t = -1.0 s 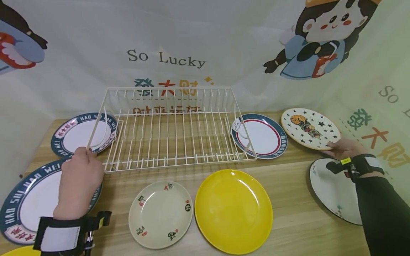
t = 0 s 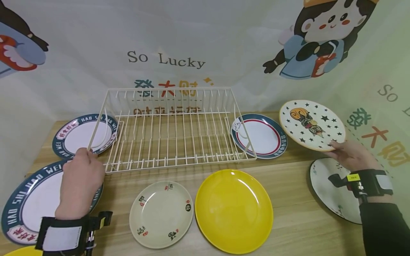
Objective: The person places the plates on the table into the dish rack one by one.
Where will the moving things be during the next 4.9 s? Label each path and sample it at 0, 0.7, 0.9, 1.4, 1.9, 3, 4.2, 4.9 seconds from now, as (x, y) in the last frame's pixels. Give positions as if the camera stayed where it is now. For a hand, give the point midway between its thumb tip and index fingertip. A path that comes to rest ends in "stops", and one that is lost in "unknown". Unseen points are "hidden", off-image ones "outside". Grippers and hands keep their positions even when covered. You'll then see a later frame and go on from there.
cream plate with black stars and cartoon print: (312, 126) (304, 125) (301, 124) (292, 121) (278, 116) (256, 104) (242, 103) (237, 113)
right hand: (314, 136) (307, 138) (306, 138) (301, 136) (290, 131) (272, 109) (249, 89) (237, 99)

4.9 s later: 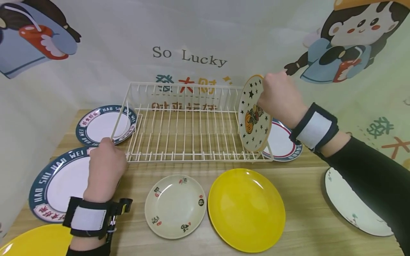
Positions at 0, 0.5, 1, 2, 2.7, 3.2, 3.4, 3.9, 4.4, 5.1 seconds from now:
right hand: (258, 99) (259, 101) (259, 102) (255, 103) (255, 98) (298, 107) (310, 123) (302, 131) (291, 138) (279, 148)

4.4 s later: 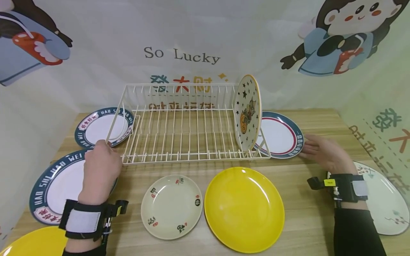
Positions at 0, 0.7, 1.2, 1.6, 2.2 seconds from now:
right hand: (291, 135) (280, 145) stops

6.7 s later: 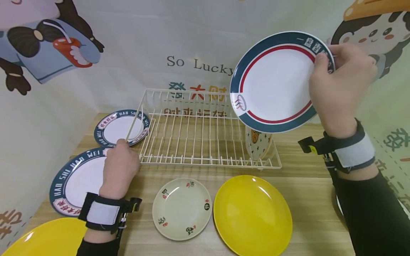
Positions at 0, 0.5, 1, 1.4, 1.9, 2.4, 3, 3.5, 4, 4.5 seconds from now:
white plate with teal rim and red ring: (282, 82) (259, 102) (245, 104) (250, 109) (249, 120) (250, 126) (250, 127) (247, 127) stops
right hand: (313, 54) (269, 74) (258, 86) (251, 91) (240, 99) (243, 103) (247, 106) (241, 108) (235, 111) (239, 106)

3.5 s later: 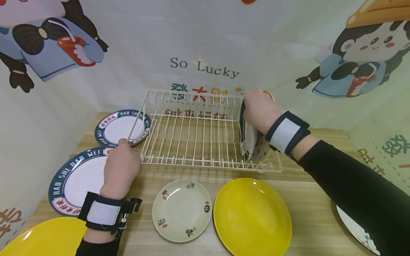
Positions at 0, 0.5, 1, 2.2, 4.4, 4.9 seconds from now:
right hand: (243, 111) (237, 113) (241, 108) (270, 157) (263, 163) (263, 163)

